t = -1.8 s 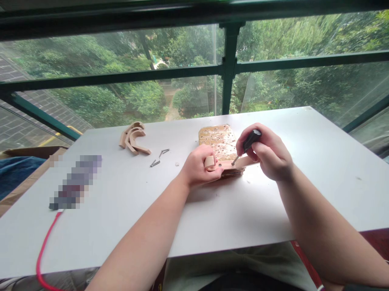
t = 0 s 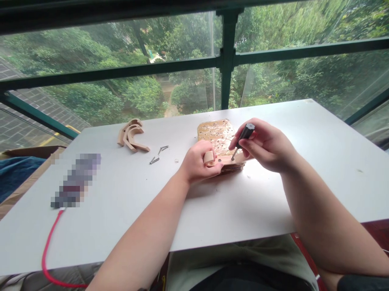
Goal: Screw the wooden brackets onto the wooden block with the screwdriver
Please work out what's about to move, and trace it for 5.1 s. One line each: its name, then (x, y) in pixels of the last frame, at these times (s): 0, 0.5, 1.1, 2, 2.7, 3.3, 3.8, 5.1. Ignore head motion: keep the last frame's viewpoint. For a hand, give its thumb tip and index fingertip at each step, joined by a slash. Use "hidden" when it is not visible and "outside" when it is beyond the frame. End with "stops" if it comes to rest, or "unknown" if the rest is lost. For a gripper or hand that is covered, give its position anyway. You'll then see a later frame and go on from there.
right hand: (239, 143)/(239, 140) (234, 148)/(242, 141) (237, 143)/(238, 126) (235, 145)/(245, 142) (231, 147)/(241, 145) (239, 141)/(238, 141) (237, 144)/(246, 146) (238, 149)/(237, 142)

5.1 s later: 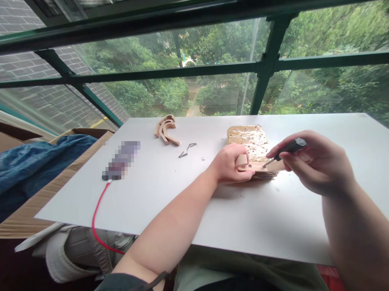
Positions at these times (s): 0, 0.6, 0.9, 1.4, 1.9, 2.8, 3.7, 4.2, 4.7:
black-handled screwdriver: (284, 151) (291, 152) (294, 152) (293, 151) (290, 151) (284, 152) (284, 149) (282, 150) (290, 148)
right hand: (280, 158)/(280, 150) (278, 156)/(285, 151) (278, 154)/(288, 149) (282, 151)/(284, 146) (290, 151)/(288, 145) (277, 154)/(278, 148) (283, 151)/(280, 141) (270, 152)/(277, 149) (285, 149)/(284, 131)

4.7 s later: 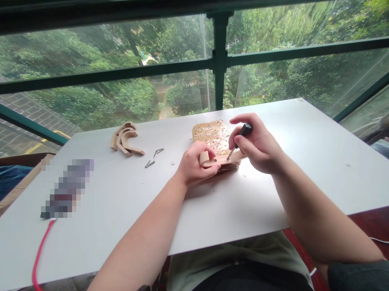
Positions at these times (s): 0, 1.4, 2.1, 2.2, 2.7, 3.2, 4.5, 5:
right hand: (236, 141)/(232, 124) (237, 137)/(235, 140) (228, 137)/(239, 144) (228, 136)/(239, 144) (230, 142)/(233, 115) (242, 137)/(231, 133) (242, 138)/(231, 129) (233, 136)/(243, 141)

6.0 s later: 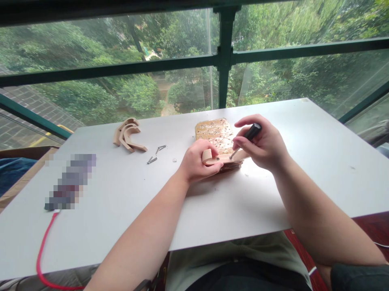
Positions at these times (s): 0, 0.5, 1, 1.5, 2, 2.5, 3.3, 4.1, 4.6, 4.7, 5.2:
right hand: (235, 140)/(237, 127) (236, 140)/(241, 140) (236, 137)/(242, 130) (245, 142)/(244, 133) (232, 148)/(246, 142) (238, 138)/(240, 123) (234, 142)/(243, 139) (232, 144)/(236, 119) (242, 139)/(242, 133) (246, 140)/(240, 136) (234, 144)/(246, 142)

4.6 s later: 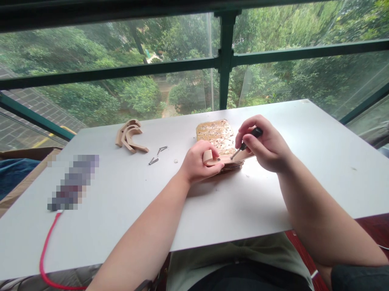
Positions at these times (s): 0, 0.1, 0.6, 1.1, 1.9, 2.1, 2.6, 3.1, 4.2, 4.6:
right hand: (243, 140)/(242, 134) (247, 141)/(241, 138) (235, 145)/(246, 143) (241, 144)/(237, 131) (238, 143)/(240, 139) (235, 145)/(240, 141) (236, 138)/(243, 139) (241, 140)/(242, 144) (236, 138)/(243, 141) (240, 144)/(241, 137)

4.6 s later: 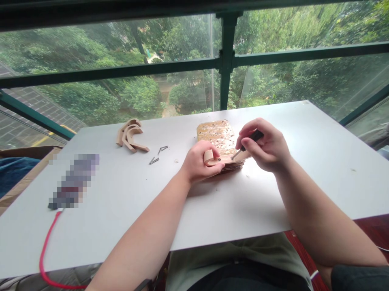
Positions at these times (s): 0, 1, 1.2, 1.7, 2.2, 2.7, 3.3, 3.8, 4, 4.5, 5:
left hand: (222, 164)/(217, 159) (222, 164)/(216, 159) (222, 164)/(216, 159) (222, 164)/(217, 159) (222, 164)/(217, 159) (222, 164)/(216, 159) (221, 165)/(217, 158) (221, 164)/(217, 159) (213, 164)/(217, 157) (215, 164)/(218, 156) (219, 163)/(216, 158)
right hand: (241, 144)/(242, 137) (237, 140)/(241, 143) (238, 140)/(243, 126) (247, 138)/(242, 141) (237, 142)/(243, 141) (237, 143)/(239, 127) (240, 144)/(243, 141) (237, 143)/(244, 136) (238, 141)/(246, 139) (238, 143)/(241, 140) (249, 150)/(234, 133)

